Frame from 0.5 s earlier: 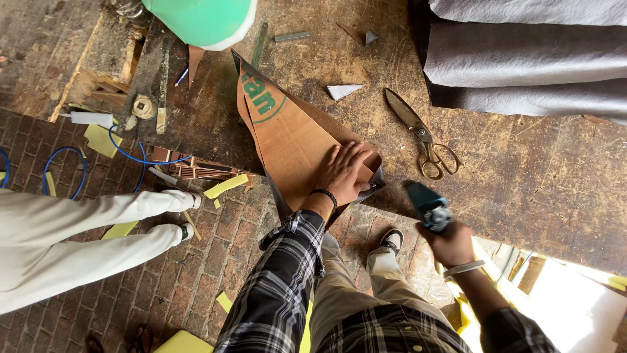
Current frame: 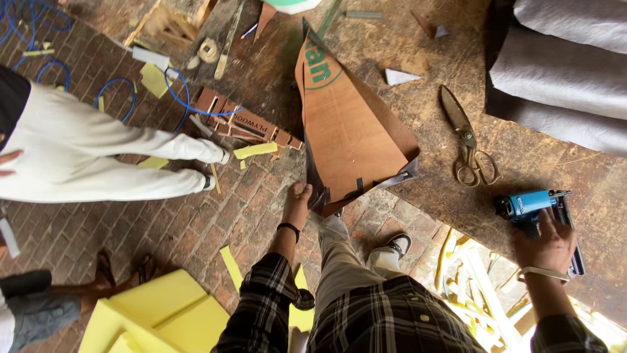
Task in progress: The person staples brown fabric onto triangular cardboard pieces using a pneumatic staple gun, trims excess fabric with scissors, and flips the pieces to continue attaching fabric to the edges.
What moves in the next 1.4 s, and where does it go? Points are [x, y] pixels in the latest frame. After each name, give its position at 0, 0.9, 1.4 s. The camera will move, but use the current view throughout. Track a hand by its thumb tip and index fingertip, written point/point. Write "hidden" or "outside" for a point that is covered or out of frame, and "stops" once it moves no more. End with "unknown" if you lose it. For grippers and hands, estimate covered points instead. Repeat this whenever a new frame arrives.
triangular cardboard piece with brown fabric: [348, 137] [315, 171] [313, 171]
blue pneumatic staple gun: [542, 214] [521, 205] [521, 205]
left hand: [310, 184]/[301, 180] [240, 38]/[295, 61] [298, 62]/[338, 71]
right hand: [521, 226]/[545, 210] [287, 112]/[319, 74] [312, 92]/[333, 97]

